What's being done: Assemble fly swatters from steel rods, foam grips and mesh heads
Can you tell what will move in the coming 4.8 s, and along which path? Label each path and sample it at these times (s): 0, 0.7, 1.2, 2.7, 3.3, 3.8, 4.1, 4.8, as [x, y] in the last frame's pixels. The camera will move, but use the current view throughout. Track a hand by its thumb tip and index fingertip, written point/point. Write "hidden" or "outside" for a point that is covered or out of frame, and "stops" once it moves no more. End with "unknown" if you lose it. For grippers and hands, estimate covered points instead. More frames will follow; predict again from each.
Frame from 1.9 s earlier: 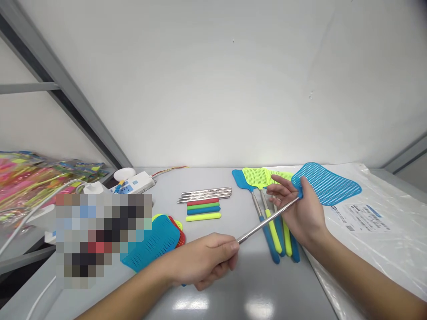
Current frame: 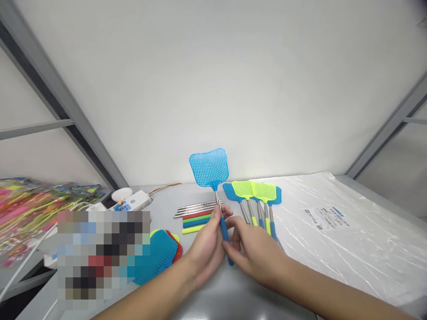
blue fly swatter: [213, 180] [258, 193] [256, 196] stops
red mesh swatter head: [177, 249] [177, 249] [177, 249] [221, 236] [186, 257] [192, 269] [191, 269] [218, 264]
steel rod: hidden hidden hidden hidden hidden [192, 207] [198, 197] [271, 213]
left hand: [222, 206]/[232, 212] [230, 263]/[235, 269] [220, 255]/[222, 265] [165, 282]/[171, 272] [176, 259]/[180, 247] [181, 261]/[181, 261] [178, 261]/[178, 261] [197, 235]/[197, 229]
right hand: [227, 245]/[223, 231] [265, 224]/[263, 218] [259, 223]/[258, 218] [240, 254]/[242, 257] [223, 228]/[224, 232] [206, 203]/[206, 206] [210, 195]/[210, 197] [261, 224]/[262, 237]

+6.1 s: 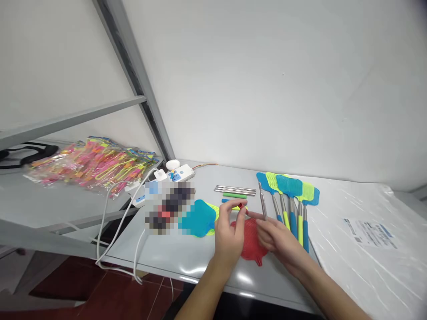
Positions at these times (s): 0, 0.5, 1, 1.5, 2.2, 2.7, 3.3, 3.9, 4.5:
red mesh swatter head: [252, 242] [252, 242] [252, 242] [252, 242] [252, 242] [252, 242] [252, 242] [248, 237] [291, 255]
steel rod: [263, 204] [281, 240] [274, 225] [290, 234] [350, 290] [320, 244] [279, 223] [232, 229] [257, 264]
red foam grip: [240, 206] [234, 248] [235, 246] [255, 247] [303, 294] [282, 256] hidden hidden hidden
left hand: [242, 211]/[240, 203] [234, 248]/[239, 245] [240, 248]/[244, 249] [261, 250]/[264, 260] [327, 319]/[324, 312] [278, 257]/[284, 282] [264, 237]/[263, 256] [229, 241]/[230, 256] [256, 287]/[258, 302]
right hand: [257, 218]/[249, 218] [255, 233]/[245, 241] [246, 226]/[244, 242] [297, 215]/[284, 209] [357, 238]/[357, 259] [337, 208]/[332, 244] [287, 197]/[280, 221] [243, 262]/[251, 229] [312, 265]/[303, 255]

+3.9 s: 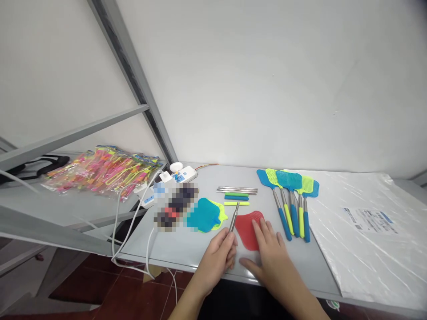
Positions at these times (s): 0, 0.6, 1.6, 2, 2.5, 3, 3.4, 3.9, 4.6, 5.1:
red mesh swatter head: [250, 228] [290, 240] outside [379, 292] [390, 309] [403, 301] outside outside [408, 313] [384, 302]
steel rod: [234, 220] [257, 249] outside outside outside outside outside outside outside outside
left hand: [231, 230]/[233, 245] [256, 268]/[260, 283] outside outside outside outside outside outside outside outside
right hand: [246, 252]/[252, 221] [308, 247]/[300, 240] outside outside/[406, 318] outside outside/[403, 302] outside outside outside outside

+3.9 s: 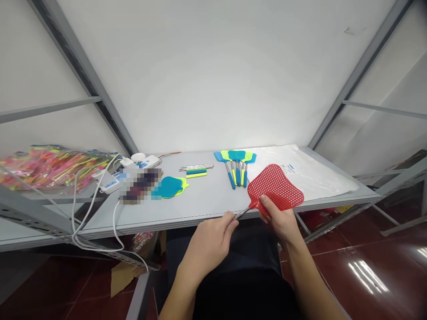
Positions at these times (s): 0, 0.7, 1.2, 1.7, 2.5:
red mesh swatter head: [274, 189] [266, 186] [259, 186] [258, 177] [230, 151]
steel rod: [241, 214] [235, 208] [240, 213] [242, 208] [239, 171]
left hand: [233, 221]/[233, 230] [231, 213]/[232, 220] [238, 217]/[240, 233] [243, 214]/[243, 225] [242, 177]/[247, 180]
right hand: [261, 197]/[267, 213] [254, 202]/[253, 209] [251, 201]/[249, 197] [248, 195]/[245, 194] unknown

